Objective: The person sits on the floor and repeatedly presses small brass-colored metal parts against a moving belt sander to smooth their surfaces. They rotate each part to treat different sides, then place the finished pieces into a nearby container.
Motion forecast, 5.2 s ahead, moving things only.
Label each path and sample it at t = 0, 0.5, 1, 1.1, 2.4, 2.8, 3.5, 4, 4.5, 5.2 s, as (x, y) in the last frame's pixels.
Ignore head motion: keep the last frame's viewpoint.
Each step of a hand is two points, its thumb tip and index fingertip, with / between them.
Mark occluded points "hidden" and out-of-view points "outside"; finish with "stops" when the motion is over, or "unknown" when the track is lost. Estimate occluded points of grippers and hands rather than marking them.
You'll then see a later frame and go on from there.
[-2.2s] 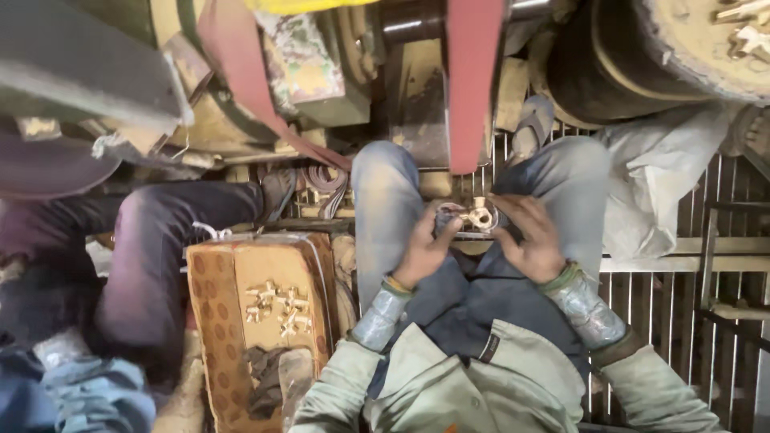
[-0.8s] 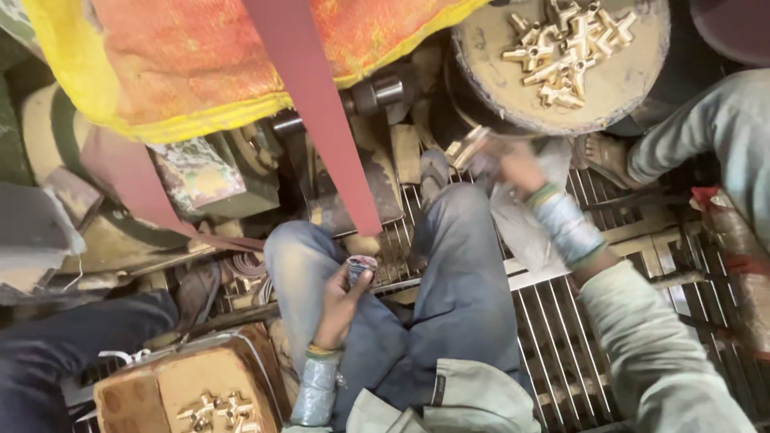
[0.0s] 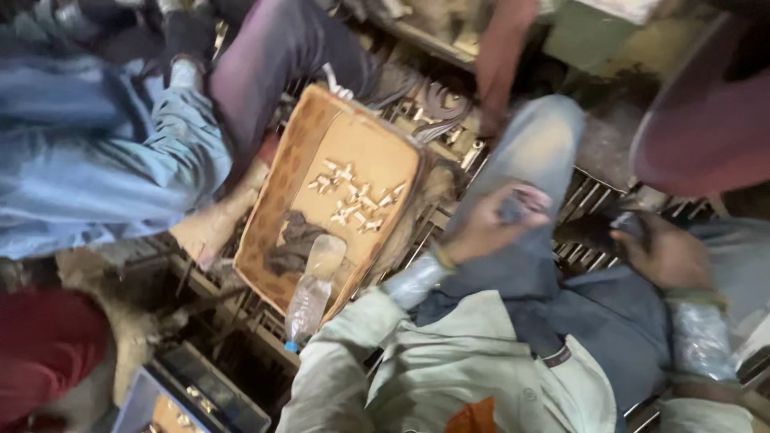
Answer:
brass tap fitting: hidden (407, 221) (405, 213) (401, 214) (616, 270) (662, 229) (638, 221) (614, 210) (616, 197) (607, 238)
small grey-purple cloth pad: (522, 204) (382, 217) (385, 213) (378, 217) (584, 245) (620, 221) (604, 226) (582, 186) (593, 183) (570, 214)
small grey-purple cloth pad: (627, 226) (642, 227) (586, 219) (575, 220) (636, 287) (675, 249) (673, 247) (619, 239) (608, 228) (626, 263)
left hand: (537, 223)/(537, 199) (392, 216)/(386, 227) (391, 207)/(396, 218) (386, 206)/(391, 217) (588, 253)/(595, 241) (630, 230)/(632, 215) (606, 205)/(619, 209) (596, 186)/(598, 192) (611, 182)/(604, 182) (578, 229)/(591, 211)
right hand: (615, 234)/(634, 213) (626, 234)/(652, 217) (586, 213)/(583, 205) (571, 216)/(572, 203) (626, 293)/(634, 277) (673, 247)/(671, 227) (654, 240)/(681, 238) (626, 237)/(627, 225) (625, 218)/(623, 206) (615, 270)/(634, 247)

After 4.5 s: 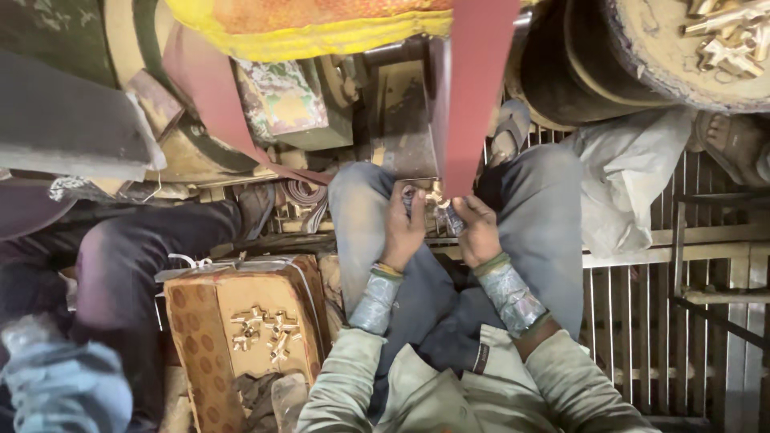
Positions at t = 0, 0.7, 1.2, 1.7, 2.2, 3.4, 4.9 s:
brass tap fitting: (434, 196) (436, 246) (435, 242) (452, 238) (461, 202) (435, 285) (450, 197)
small grey-purple cloth pad: (410, 198) (400, 247) (401, 239) (418, 238) (446, 211) (402, 269) (430, 200)
small grey-purple cloth pad: (452, 215) (468, 249) (466, 246) (481, 242) (485, 203) (464, 285) (477, 191)
left hand: (420, 190)/(418, 191) (413, 255)/(413, 234) (416, 247)/(417, 228) (428, 239)/(431, 225) (447, 204)/(454, 206) (401, 269)/(418, 262) (432, 199)/(439, 189)
right hand: (457, 201)/(450, 193) (464, 261)/(464, 232) (464, 256)/(463, 229) (475, 250)/(476, 225) (474, 206)/(484, 190) (449, 301)/(447, 264) (467, 192)/(467, 185)

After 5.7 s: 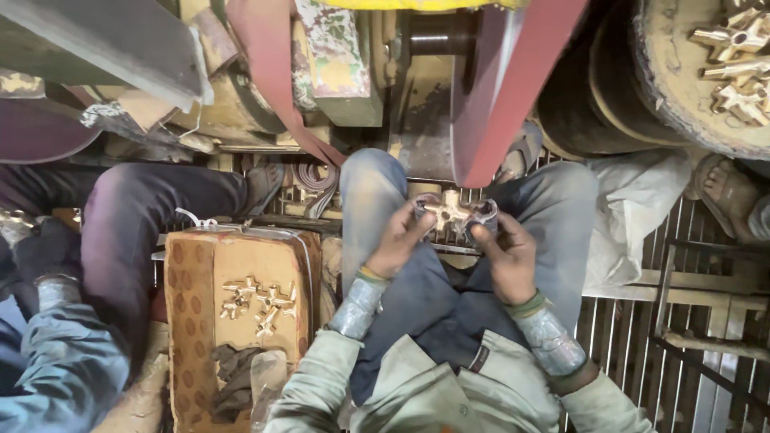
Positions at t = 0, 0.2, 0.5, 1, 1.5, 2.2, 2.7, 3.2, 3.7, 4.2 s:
brass tap fitting: (451, 213) (457, 201) (458, 196) (453, 212) (459, 199) (454, 223) (456, 205) (465, 228) (485, 216) (482, 199)
small grey-purple cloth pad: (425, 207) (432, 198) (438, 201) (427, 214) (435, 192) (431, 218) (433, 199) (442, 227) (456, 217) (458, 201)
small grey-purple cloth pad: (482, 216) (486, 211) (475, 213) (482, 218) (486, 206) (487, 225) (486, 209) (489, 231) (513, 216) (511, 201)
left hand: (433, 216)/(440, 201) (441, 204)/(446, 190) (454, 200)/(448, 187) (443, 222)/(442, 200) (443, 197)/(449, 189) (437, 226)/(443, 213) (441, 209)/(445, 192) (456, 232)/(454, 213) (468, 230)/(469, 203) (471, 202)/(473, 197)
right hand: (476, 228)/(477, 211) (481, 214)/(476, 203) (485, 202)/(477, 195) (480, 223)/(476, 209) (480, 209)/(480, 197) (482, 237)/(482, 219) (479, 219)/(479, 205) (483, 238)/(483, 216) (503, 233)/(505, 206) (508, 195)/(500, 186)

